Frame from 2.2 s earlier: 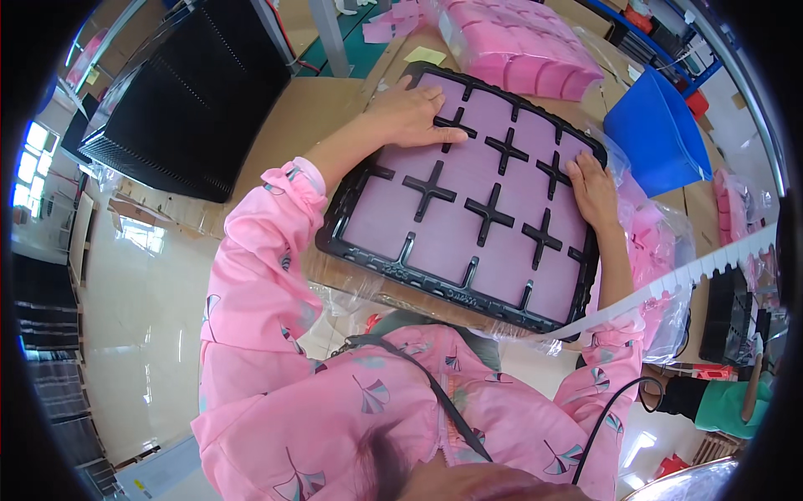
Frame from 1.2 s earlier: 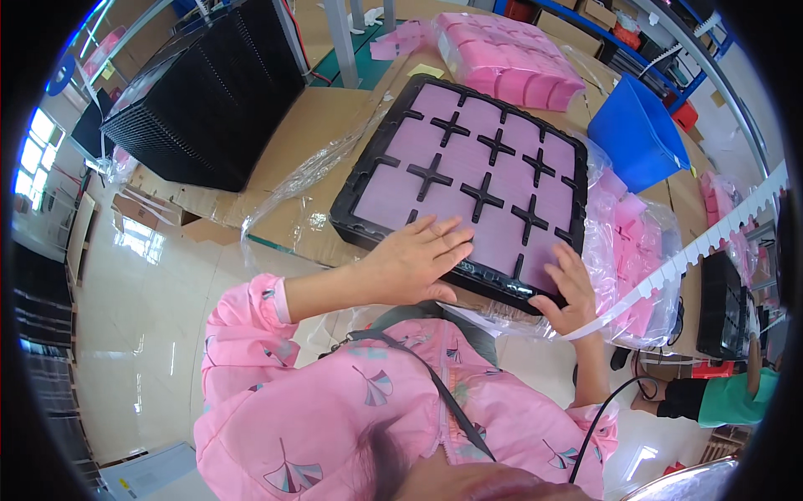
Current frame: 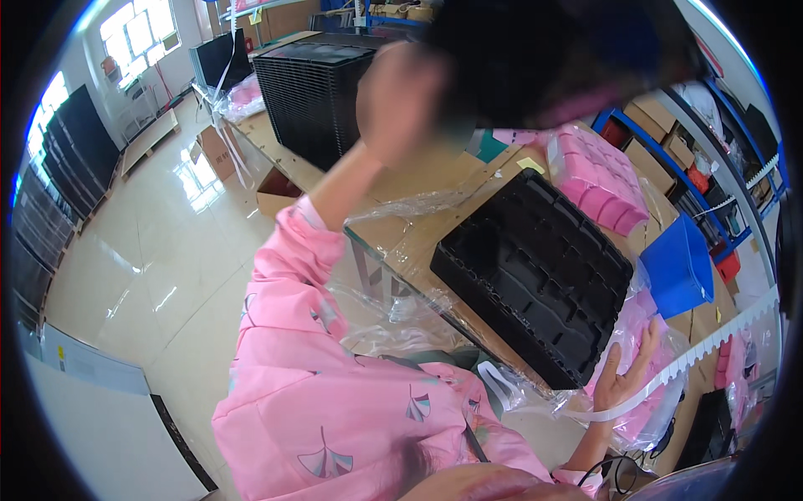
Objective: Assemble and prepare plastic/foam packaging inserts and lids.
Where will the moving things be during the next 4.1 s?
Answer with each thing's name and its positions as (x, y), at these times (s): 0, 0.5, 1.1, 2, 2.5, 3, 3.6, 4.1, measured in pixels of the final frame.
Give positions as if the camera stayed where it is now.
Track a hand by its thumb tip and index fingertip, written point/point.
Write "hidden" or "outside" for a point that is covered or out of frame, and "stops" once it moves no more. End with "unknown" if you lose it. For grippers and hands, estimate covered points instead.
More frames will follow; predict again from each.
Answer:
black tray with pink foam insert: (552, 56) (356, 20) (358, 40) hidden hidden hidden hidden hidden
long white strip of adhesive tabs: (684, 361) (684, 361) (684, 361) (684, 361) (684, 358) (667, 337) (618, 325) (625, 322)
left hand: (442, 69)/(418, 52) (297, 11)/(298, 18) (292, 36)/(291, 48) (473, 137)/(478, 119) (639, 327)/(651, 311) (673, 336)/(670, 329) (608, 330)/(601, 327) (618, 330)/(600, 334)
right hand: (623, 347)/(648, 326) (589, 341)/(598, 327) (577, 346)/(583, 334) (631, 355)/(621, 332) (640, 386)/(627, 365) (600, 355)/(587, 348) (592, 351)/(612, 345) (594, 339)/(610, 336)

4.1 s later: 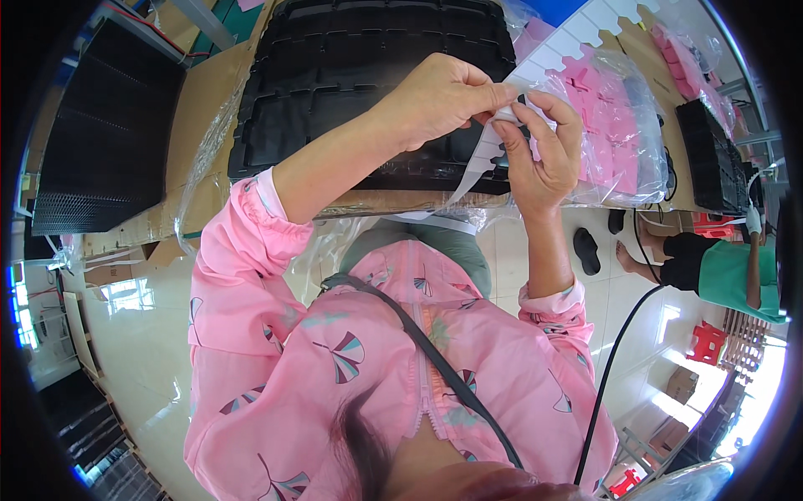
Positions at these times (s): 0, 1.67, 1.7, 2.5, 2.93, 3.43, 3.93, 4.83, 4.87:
long white strip of adhesive tabs: (524, 78) (436, 96) (440, 93) (471, 40) (455, 21) outside outside outside outside
small white adhesive tab: (506, 115) (488, 148) (487, 147) hidden hidden (486, 146) stops
small white adhesive tab: hidden hidden hidden (466, 92) (459, 86) (503, 15) (487, 20) (476, 14) (475, 13)
left hand: (521, 95)/(501, 110) (468, 65)/(460, 76) (470, 67)/(462, 76) (475, 60)/(465, 67) (466, 54)/(457, 60) (420, 8)/(423, 14) (402, 4)/(406, 11) (419, 13)/(422, 19) (423, 14)/(425, 20)
right hand: (497, 123)/(516, 108) (489, 135)/(485, 121) (488, 134)/(483, 116) (464, 107)/(474, 94) (462, 102)/(465, 96) (509, 13)/(507, 13) (492, 12)/(491, 13) (491, 8)/outside (495, 7)/outside

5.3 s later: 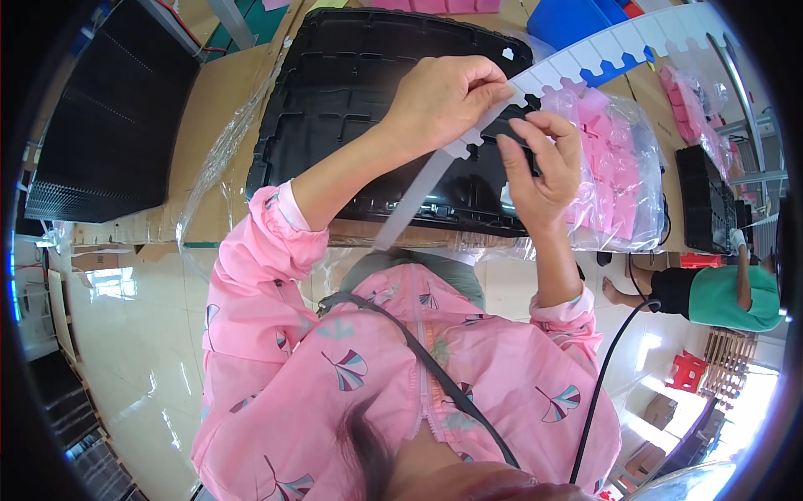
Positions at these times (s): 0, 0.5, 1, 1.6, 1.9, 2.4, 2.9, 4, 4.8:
long white strip of adhesive tabs: (527, 85) (519, 85) (513, 83) (513, 56) (544, 101) (539, 118) (546, 124) (515, 95) (577, 166)
small white adhesive tab: hidden (486, 146) (480, 141) (512, 94) (402, 31) (336, 27) (336, 27) (328, 26) (328, 26)
small white adhesive tab: hidden hidden hidden hidden hidden hidden hidden (476, 143) (375, 121)
left hand: (506, 91)/(494, 89) (505, 99)/(488, 97) (497, 96)/(482, 98) (486, 75)/(482, 81) (499, 99)/(497, 109) (474, 109)/(471, 115) (476, 109)/(472, 117) (499, 109)/(488, 100) (470, 202)/(470, 183)
right hand: (503, 137)/(519, 122) (481, 153)/(496, 139) (482, 149)/(489, 146) (527, 96)/(527, 91) (421, 26)/(416, 24) (344, 24)/(344, 24) (344, 22)/(340, 22) (465, 167)/(480, 153) (391, 123)/(391, 115)

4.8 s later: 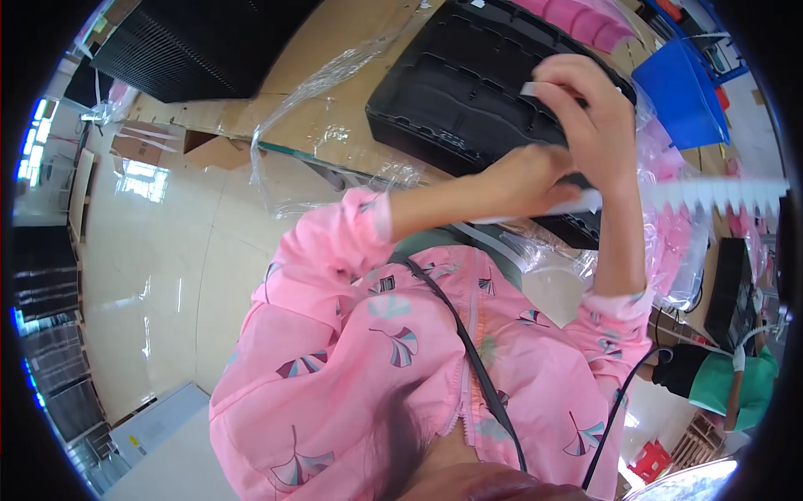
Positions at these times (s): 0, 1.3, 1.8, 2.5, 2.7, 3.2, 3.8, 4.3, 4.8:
long white strip of adhesive tabs: (659, 194) (671, 229) stops
small white adhesive tab: (529, 89) (425, 102) (424, 104) (424, 105) (422, 105) (420, 105) (421, 106) (422, 105) (427, 123)
left hand: (568, 193)/(571, 177) (405, 107)/(410, 98) (424, 90)/(424, 88) (419, 98)/(419, 95) (419, 97)/(418, 93) (417, 93)/(415, 92) (418, 96)/(412, 95) (419, 94)/(413, 94) (413, 117)/(408, 116)
right hand: (543, 95)/(542, 90) (456, 76)/(450, 63) (604, 154)/(602, 144) (602, 176)/(601, 168) (600, 178)/(599, 170) (600, 179)/(599, 172) (600, 181)/(599, 173) (600, 181)/(599, 173) (605, 186)/(604, 178)

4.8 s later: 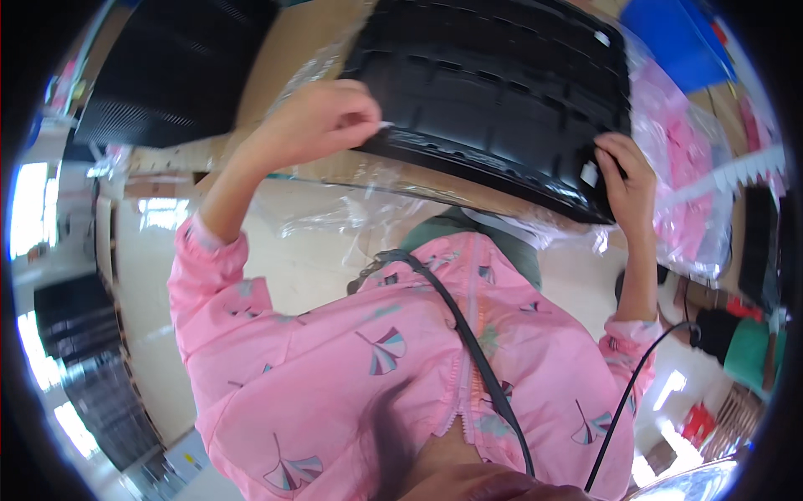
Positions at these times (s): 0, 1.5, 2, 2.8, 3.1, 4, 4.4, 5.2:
small white adhesive tab: (590, 174) (587, 173) (585, 173) (565, 90) hidden hidden hidden hidden
small white adhesive tab: (383, 125) (568, 99) (571, 113) (561, 88) hidden hidden hidden hidden
left hand: (366, 123)/(362, 123) (568, 91)/(570, 93) (573, 106)/(573, 106) (569, 69)/(579, 95) (554, 59)/(558, 72) (557, 70)/(561, 77) unknown
right hand: (603, 151)/(601, 142) (598, 171)/(599, 167) (599, 180)/(599, 176) (582, 103)/(582, 97) (579, 63)/(576, 54) (609, 38)/(607, 40) (609, 39)/(609, 41) (609, 41)/(611, 45)

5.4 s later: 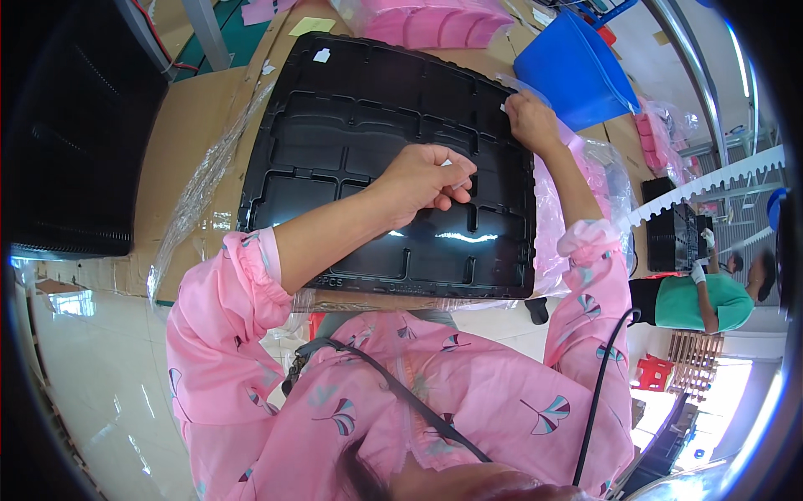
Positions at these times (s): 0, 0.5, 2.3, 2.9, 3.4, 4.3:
small white adhesive tab: (321, 55) (321, 55) (329, 56) (325, 56) (317, 62) (521, 142)
right hand: (510, 105)/(511, 108) (511, 112)/(511, 115) (341, 45)/(343, 43) (335, 48)/(340, 46) (332, 62)/(331, 59) (508, 151)/(503, 145)

